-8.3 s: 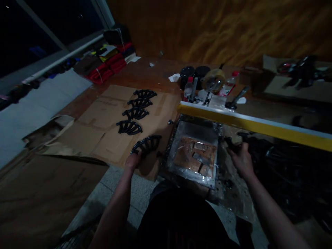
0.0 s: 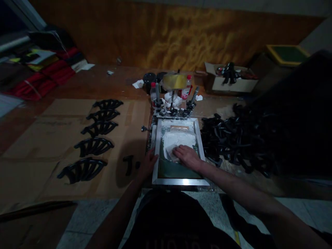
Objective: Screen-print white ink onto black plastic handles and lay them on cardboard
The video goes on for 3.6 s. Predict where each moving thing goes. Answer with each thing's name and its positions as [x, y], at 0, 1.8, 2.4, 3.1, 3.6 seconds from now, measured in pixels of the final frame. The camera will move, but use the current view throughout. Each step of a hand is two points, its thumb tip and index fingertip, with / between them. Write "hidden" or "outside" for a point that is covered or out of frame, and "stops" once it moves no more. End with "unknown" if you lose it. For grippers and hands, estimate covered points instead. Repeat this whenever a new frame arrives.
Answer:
ink-covered squeegee: [173, 152] [177, 103] [177, 103] [174, 149] [175, 127]
left hand: [158, 154]/[155, 148] [126, 166]/[128, 163] [153, 143]/[155, 141] [157, 152]/[156, 145] [155, 147]/[155, 143]
right hand: [179, 156]/[175, 154] [194, 148]/[188, 142] [208, 131]/[204, 131] [181, 154]/[177, 154] [181, 127]/[180, 116]

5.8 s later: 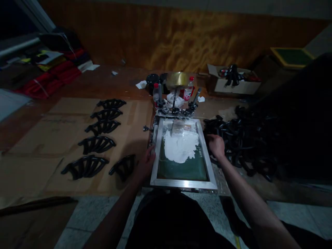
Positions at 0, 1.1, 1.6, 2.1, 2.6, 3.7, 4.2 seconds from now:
aluminium screen-printing frame: [182, 151] [180, 153] [200, 115] [197, 111] stops
ink-covered squeegee: [177, 127] [174, 133] [179, 102] [179, 102] [179, 102] [174, 143] [176, 157]
left hand: [154, 152]/[155, 147] [155, 153]/[155, 147] [147, 117]/[152, 114] unknown
right hand: [204, 134]/[202, 130] [178, 139]/[174, 130] [182, 151]/[183, 148] [195, 151]/[192, 149] [204, 146]/[203, 143] [179, 146]/[176, 145] [181, 159]/[174, 156]

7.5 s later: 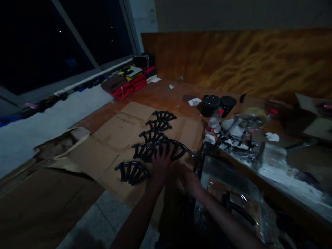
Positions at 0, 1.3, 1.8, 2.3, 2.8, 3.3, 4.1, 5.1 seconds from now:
aluminium screen-printing frame: [293, 176] [293, 176] [319, 204] [244, 216] [249, 220] [249, 221] [268, 174] outside
ink-covered squeegee: [274, 159] [274, 159] [274, 159] [274, 159] [254, 232] [251, 188] [267, 156] [267, 156]
bunch of black plastic handles: [165, 149] [188, 126] stops
black plastic handle: [236, 208] hidden [242, 215] hidden hidden hidden [209, 198] hidden
black plastic handle: hidden hidden hidden hidden hidden hidden [229, 223] [232, 208]
left hand: [174, 160]/[171, 151] [185, 164]/[185, 158] [216, 163]/[215, 157] [210, 205]/[204, 188] [208, 203]/[206, 193] [213, 207]/[207, 190] [224, 218]/[217, 207] [247, 172]/[246, 174]
right hand: [179, 176]/[173, 170] [193, 190]/[191, 177] [257, 227]/[245, 215] [259, 193]/[263, 174] [252, 230]/[243, 226] [253, 191]/[249, 173] [240, 224]/[235, 222] [240, 217]/[231, 206]

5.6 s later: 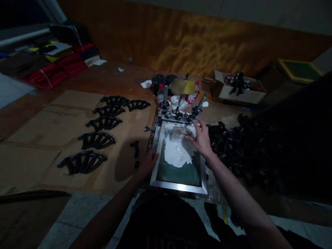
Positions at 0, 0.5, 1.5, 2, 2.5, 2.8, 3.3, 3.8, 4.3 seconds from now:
aluminium screen-printing frame: [179, 154] [207, 125] [207, 125] [207, 125] [207, 125] [207, 125] [207, 123] [180, 156] [180, 155]
ink-covered squeegee: [177, 133] [175, 152] [187, 108] [187, 108] [187, 108] [187, 108] [187, 108] [187, 108] [175, 154]
black plastic handle: hidden hidden [175, 154] [123, 149] hidden hidden hidden [130, 149] [130, 149]
black plastic handle: hidden hidden hidden [216, 153] [202, 153] [203, 154] [174, 155] hidden hidden
left hand: [158, 153]/[157, 146] [158, 153]/[157, 146] [166, 141]/[170, 144] [130, 155]/[130, 153] [140, 132]/[138, 138] [153, 131]/[151, 137] [156, 103]/[160, 114] [157, 154]/[157, 147] [158, 155]/[157, 149]
right hand: [191, 136]/[193, 125] [182, 159]/[177, 159] [180, 156]/[182, 154] [218, 156]/[210, 152] [206, 156]/[199, 153] [208, 158]/[202, 155] [177, 159]/[172, 154] [195, 135]/[196, 127] [182, 159]/[177, 160]

